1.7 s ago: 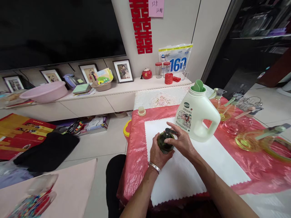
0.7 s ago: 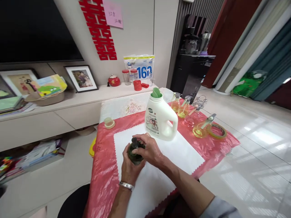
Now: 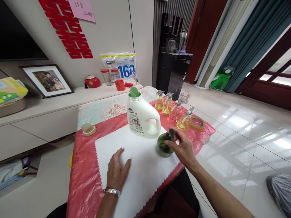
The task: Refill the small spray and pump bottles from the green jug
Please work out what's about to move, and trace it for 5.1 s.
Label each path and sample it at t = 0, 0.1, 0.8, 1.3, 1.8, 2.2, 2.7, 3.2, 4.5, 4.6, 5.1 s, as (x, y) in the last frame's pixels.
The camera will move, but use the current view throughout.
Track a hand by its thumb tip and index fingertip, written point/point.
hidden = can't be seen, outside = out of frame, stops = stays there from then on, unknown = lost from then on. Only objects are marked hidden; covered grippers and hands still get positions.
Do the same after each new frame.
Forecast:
dark green round bottle: (165, 145) (172, 144) (184, 135) stops
black pump head with tube: (172, 133) (179, 132) (191, 125) stops
left hand: (128, 158)/(123, 149) (128, 158)/(122, 149) (127, 158)/(123, 149) (127, 159)/(128, 153) (127, 159)/(128, 154) (127, 160)/(129, 155) (121, 161)/(124, 156) (120, 159)/(117, 156) (114, 186)/(121, 157) (115, 185)/(119, 157) (113, 177)/(112, 155)
right hand: (166, 140)/(169, 129) (174, 138)/(177, 128) (186, 129)/(190, 125) (196, 141)/(198, 135) (190, 165)/(193, 169) (164, 166)/(162, 166) (140, 166)/(139, 168) (140, 168)/(139, 170) (147, 162)/(138, 146) (146, 162)/(139, 146) (147, 158)/(142, 140)

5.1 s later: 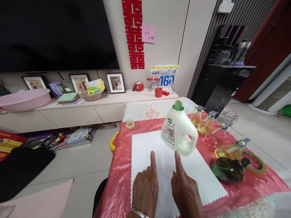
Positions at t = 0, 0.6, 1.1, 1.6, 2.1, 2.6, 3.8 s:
pale green detergent jug: (179, 130) (179, 130) (179, 130) (179, 130) (179, 131) (171, 139) (159, 138)
left hand: (144, 174)/(152, 156) (149, 172)/(153, 153) (151, 171)/(153, 154) (145, 161)/(145, 149) (146, 160)/(144, 149) (145, 160)/(143, 150) (144, 161)/(142, 151)
right hand: (178, 174)/(179, 154) (177, 172)/(180, 154) (177, 172)/(179, 153) (192, 140)/(202, 128) (187, 137)/(191, 131) (179, 143)/(181, 138) (215, 165)/(250, 166)

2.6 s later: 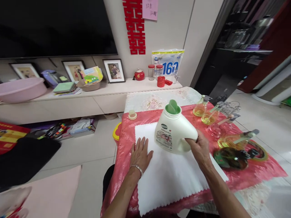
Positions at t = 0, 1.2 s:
black pump head with tube: (251, 153) (246, 150)
pale green detergent jug: (174, 130) (162, 129)
right hand: (185, 135)/(185, 130) (217, 155)/(252, 156)

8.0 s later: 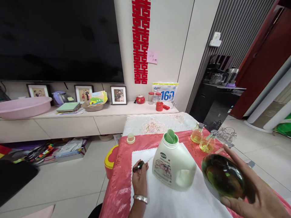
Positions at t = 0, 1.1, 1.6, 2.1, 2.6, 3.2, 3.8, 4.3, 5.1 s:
dark green round bottle: (223, 177) (200, 143) (196, 140) (194, 139) (193, 139) stops
right hand: (220, 189)/(227, 151) (199, 154)/(195, 123) (198, 150)/(190, 122) (197, 149)/(186, 124) (197, 148)/(185, 125) (197, 147)/(184, 126) (195, 146)/(182, 126) (198, 145)/(182, 127) (199, 144)/(181, 126)

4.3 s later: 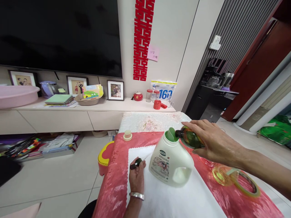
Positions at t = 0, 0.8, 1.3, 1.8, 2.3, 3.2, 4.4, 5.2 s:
dark green round bottle: (192, 137) (192, 137) (192, 137) (192, 137) (192, 136) (192, 135) (192, 133) (192, 130)
right hand: (197, 144)/(183, 125) (198, 143)/(182, 125) (199, 143)/(182, 126) (199, 144)/(183, 126) (200, 143)/(182, 126) (202, 142)/(182, 125) (200, 139)/(182, 124) (201, 137)/(182, 122)

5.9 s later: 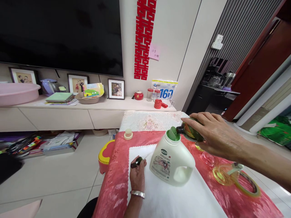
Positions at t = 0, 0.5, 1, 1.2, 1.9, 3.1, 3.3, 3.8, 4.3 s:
dark green round bottle: (194, 130) (193, 128) (194, 127) (194, 126) (194, 124) (193, 121) (192, 122) (195, 128) (209, 178)
black pump head with tube: (137, 162) (137, 162) (137, 162) (137, 162) (137, 162) (137, 162) (137, 162) (135, 162) (127, 165)
left hand: (144, 159)/(138, 157) (143, 160)/(138, 157) (144, 160)/(138, 157) (144, 159)/(139, 157) (144, 160)/(138, 157) (143, 160)/(138, 157) (143, 159)/(138, 157) (140, 159)/(137, 157) (132, 158)/(132, 161)
right hand: (202, 136)/(183, 121) (200, 135)/(183, 121) (201, 133)/(183, 121) (203, 132)/(183, 120) (198, 129)/(183, 118) (198, 128)/(181, 124) (197, 129)/(180, 125) (202, 133)/(184, 126) (205, 186)/(210, 159)

